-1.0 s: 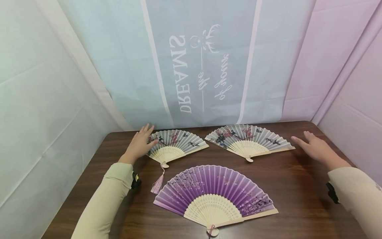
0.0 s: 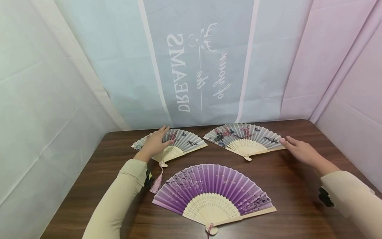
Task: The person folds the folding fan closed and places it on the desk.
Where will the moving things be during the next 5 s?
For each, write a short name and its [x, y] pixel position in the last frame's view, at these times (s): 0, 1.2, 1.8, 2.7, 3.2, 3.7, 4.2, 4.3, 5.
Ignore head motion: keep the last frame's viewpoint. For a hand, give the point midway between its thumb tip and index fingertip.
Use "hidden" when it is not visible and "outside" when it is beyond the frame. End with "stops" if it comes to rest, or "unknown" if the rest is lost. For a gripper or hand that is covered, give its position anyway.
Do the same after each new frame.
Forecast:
left hand: [173, 134] [199, 136] [204, 137] [208, 137] [210, 137] [211, 138] [210, 137] [210, 137] [201, 139]
right hand: [290, 138] [278, 147] [273, 155] [265, 154] stops

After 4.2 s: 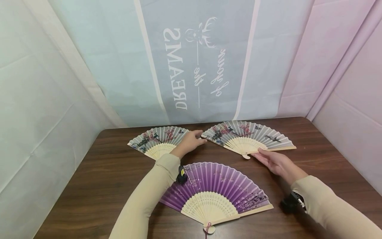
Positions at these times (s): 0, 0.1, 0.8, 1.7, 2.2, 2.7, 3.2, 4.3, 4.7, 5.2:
grey floral folding fan: [245, 137] [246, 137] [243, 137] [224, 139] [213, 141] [210, 142] [209, 144] [207, 146] stops
left hand: [207, 135] [207, 135] [198, 137] [180, 149] [182, 156] [183, 155] [181, 156] [182, 154] [182, 153] [184, 152]
right hand: [262, 150] [263, 150] [260, 152] [242, 158] [232, 161] [228, 162] [226, 164] [223, 164] stops

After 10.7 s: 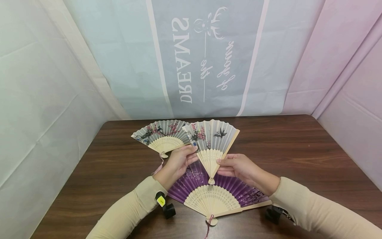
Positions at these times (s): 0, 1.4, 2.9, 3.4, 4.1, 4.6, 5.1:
left hand: [197, 149] [200, 150] [202, 149] [203, 150] [206, 152] stops

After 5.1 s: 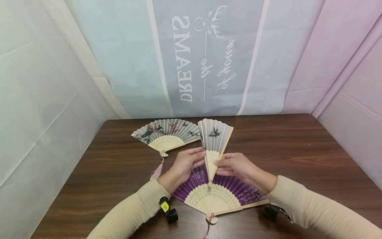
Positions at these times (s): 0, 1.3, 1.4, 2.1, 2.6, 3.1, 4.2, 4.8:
grey floral folding fan: [213, 148] [214, 152] [214, 152] [213, 152] [212, 152] [214, 150] [241, 136] [242, 136]
left hand: [207, 152] [210, 155] [210, 155] [212, 155] [212, 155] [216, 153] [243, 139] [242, 141]
right hand: [218, 165] [216, 167] [215, 167] [213, 167] [212, 166] [216, 162] [244, 141] [248, 143]

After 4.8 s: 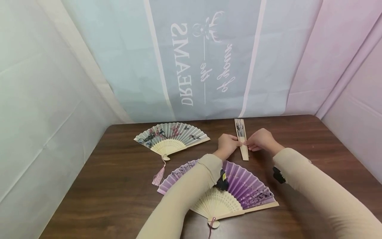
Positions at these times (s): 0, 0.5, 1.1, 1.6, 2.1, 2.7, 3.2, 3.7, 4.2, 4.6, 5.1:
purple folding fan: [217, 191] [217, 191] [217, 191] [217, 191] [215, 188] [217, 187] [216, 178] [210, 162] [207, 152] [207, 149] [206, 146]
left hand: [243, 143] [189, 156] [161, 182] [161, 188] [162, 187] [159, 188] [158, 187] [174, 178] [174, 165] [175, 160] [176, 155]
right hand: [249, 145] [281, 160] [287, 209] [253, 218] [238, 216] [241, 212] [243, 203] [236, 185] [234, 173] [231, 168] [229, 163]

